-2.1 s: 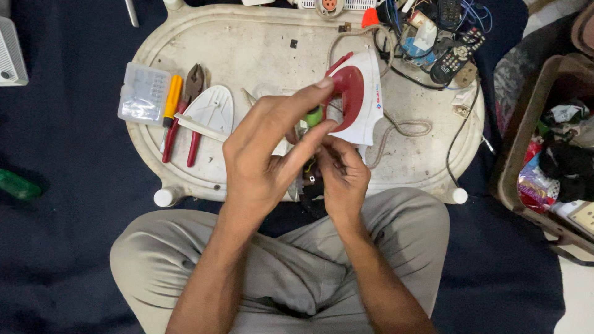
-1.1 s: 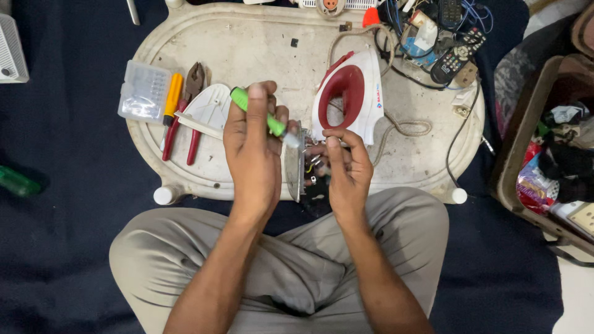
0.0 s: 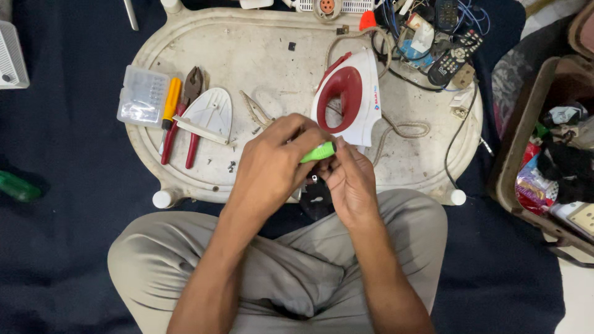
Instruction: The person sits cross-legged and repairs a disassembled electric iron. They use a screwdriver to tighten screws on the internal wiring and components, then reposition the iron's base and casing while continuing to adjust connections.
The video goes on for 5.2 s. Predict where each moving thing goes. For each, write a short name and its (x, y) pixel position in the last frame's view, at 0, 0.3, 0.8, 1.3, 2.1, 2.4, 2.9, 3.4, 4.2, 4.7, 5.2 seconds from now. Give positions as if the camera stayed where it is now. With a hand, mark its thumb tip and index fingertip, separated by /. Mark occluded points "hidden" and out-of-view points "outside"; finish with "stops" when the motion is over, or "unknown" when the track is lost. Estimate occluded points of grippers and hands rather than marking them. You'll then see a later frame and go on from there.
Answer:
green-handled screwdriver: (314, 153) (273, 129) (245, 153) (241, 134) (247, 131) (249, 130) (244, 125) (199, 129) (222, 110) (235, 111) (258, 120)
metal iron soleplate with wiring: (303, 178) (301, 158) (302, 159) (299, 159) (276, 150) (276, 149) (274, 145) (282, 144) (291, 141) (293, 136) (296, 129)
left hand: (322, 155)/(326, 136) (299, 122)/(294, 115) (243, 154)/(241, 155) (258, 133)/(249, 142) (281, 131)/(279, 118) (284, 133)/(286, 125) (281, 125)/(283, 118) (205, 87)/(239, 96) (241, 113)/(232, 90) (248, 115)/(245, 100) (276, 128)/(259, 113)
right hand: (343, 142)/(331, 143) (335, 144)/(323, 132) (323, 148)/(322, 134) (333, 144)/(318, 133) (303, 162)/(305, 143) (289, 172)/(296, 154) (297, 165)/(301, 155) (290, 163)/(293, 154) (298, 156)/(305, 145) (306, 151)/(311, 142) (305, 158)/(312, 146)

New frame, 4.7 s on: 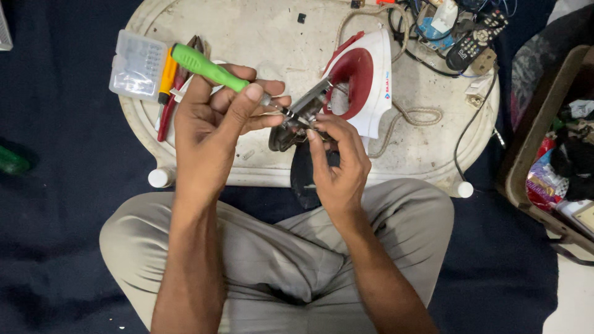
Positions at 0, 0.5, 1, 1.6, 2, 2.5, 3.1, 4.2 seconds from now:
green-handled screwdriver: (238, 84) (263, 96) (244, 100) (261, 104) (241, 89) (238, 95) (246, 100) (257, 188)
metal iron soleplate with wiring: (299, 115) (303, 108) (300, 103) (297, 99) (294, 106) (296, 114) (298, 113) (282, 121)
left hand: (252, 90)/(249, 72) (283, 106)/(265, 88) (266, 102)/(252, 90) (284, 109)/(275, 92) (265, 98)/(247, 79) (259, 102)/(242, 86) (261, 116)/(225, 82) (274, 178)/(250, 177)
right hand: (312, 132)/(318, 123) (310, 140)/(319, 127) (303, 137)/(309, 129) (310, 135)/(324, 129) (308, 134)/(322, 111) (300, 140)/(307, 119) (298, 141)/(346, 93) (306, 137)/(308, 125)

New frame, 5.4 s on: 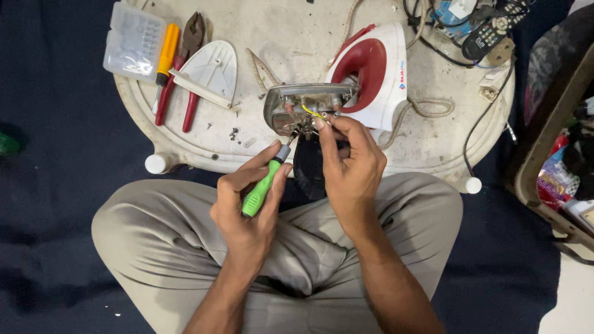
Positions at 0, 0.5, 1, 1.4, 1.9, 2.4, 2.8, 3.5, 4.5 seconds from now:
green-handled screwdriver: (268, 178) (271, 175) (266, 170) (278, 173) (274, 164) (287, 162) (290, 161) (277, 168) (252, 178)
metal iron soleplate with wiring: (305, 106) (307, 107) (306, 107) (304, 107) (306, 107) (308, 109) (309, 109) (311, 104) (293, 119)
left hand: (286, 169)/(261, 170) (290, 169)/(264, 167) (284, 166)/(261, 157) (289, 171)/(271, 153) (274, 171)/(265, 146) (289, 173)/(279, 150) (290, 174)/(278, 149) (284, 168)/(273, 167) (261, 179)/(252, 177)
right hand: (323, 124)/(328, 119) (323, 126)/(329, 119) (321, 127)/(326, 120) (315, 129)/(327, 120) (318, 127)/(359, 82) (303, 131)/(357, 90) (308, 141)/(359, 89) (311, 131)/(360, 87) (301, 150)/(335, 123)

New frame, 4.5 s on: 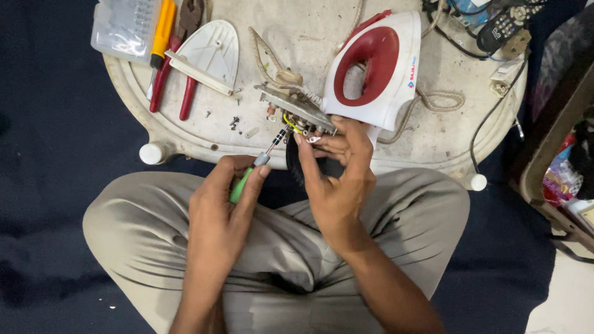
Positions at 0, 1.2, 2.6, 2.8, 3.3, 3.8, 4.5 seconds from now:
green-handled screwdriver: (252, 171) (292, 158) (305, 155) (305, 154) (305, 152) (303, 150) (309, 153)
metal iron soleplate with wiring: (297, 109) (334, 104) (332, 98) stops
left hand: (262, 172)/(252, 169) (300, 167)/(288, 146) (314, 157)/(299, 158) (309, 152)/(305, 164) (313, 157)/(299, 149) (305, 148)/(304, 158) (316, 158)/(302, 146)
right hand: (304, 142)/(342, 115) (334, 131)/(340, 110) (338, 124)/(345, 105) (337, 125)/(346, 104) (334, 124)/(346, 103) (332, 122)/(344, 103) (333, 115)/(343, 105)

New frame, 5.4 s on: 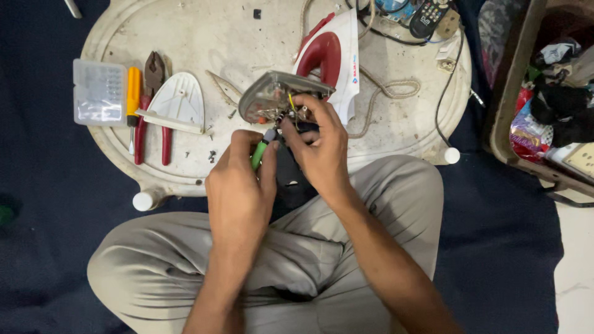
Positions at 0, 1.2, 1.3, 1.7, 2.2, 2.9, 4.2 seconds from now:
left hand: (271, 142)/(257, 140) (270, 160)/(258, 150) (270, 158)/(256, 149) (270, 160)/(255, 153) (272, 163)/(256, 154) (263, 156)/(252, 143) (265, 150)/(251, 141)
right hand: (285, 122)/(295, 95) (292, 117)/(288, 98) (295, 114)/(290, 97) (295, 113)/(289, 95) (291, 113)/(292, 102) (294, 111)/(290, 99) (297, 109)/(294, 97)

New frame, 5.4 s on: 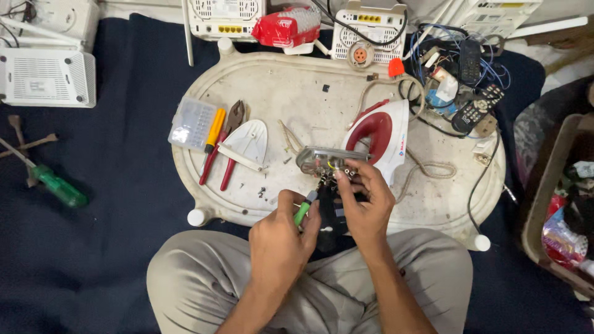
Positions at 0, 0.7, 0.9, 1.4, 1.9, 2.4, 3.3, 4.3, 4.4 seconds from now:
green-handled screwdriver: (305, 206) (305, 207) (311, 208) (304, 197) (302, 193) (303, 193) (307, 207) (312, 203) (313, 204)
metal iron soleplate with wiring: (329, 161) (329, 157) (326, 157) (323, 158) (321, 154) (322, 155) (329, 145) stops
left hand: (316, 205)/(297, 203) (316, 206)/(298, 206) (321, 208)/(303, 202) (312, 197)/(298, 189) (310, 192)/(304, 179) (311, 192)/(305, 183) (314, 212)/(300, 207) (316, 205)/(314, 212) (315, 203)/(316, 212)
right hand: (340, 175)/(350, 160) (343, 173)/(370, 143) (346, 172)/(366, 139) (350, 168)/(365, 137) (348, 171)/(365, 137) (340, 176)/(365, 138) (340, 174)/(367, 141) (340, 173)/(375, 142) (340, 174)/(374, 142)

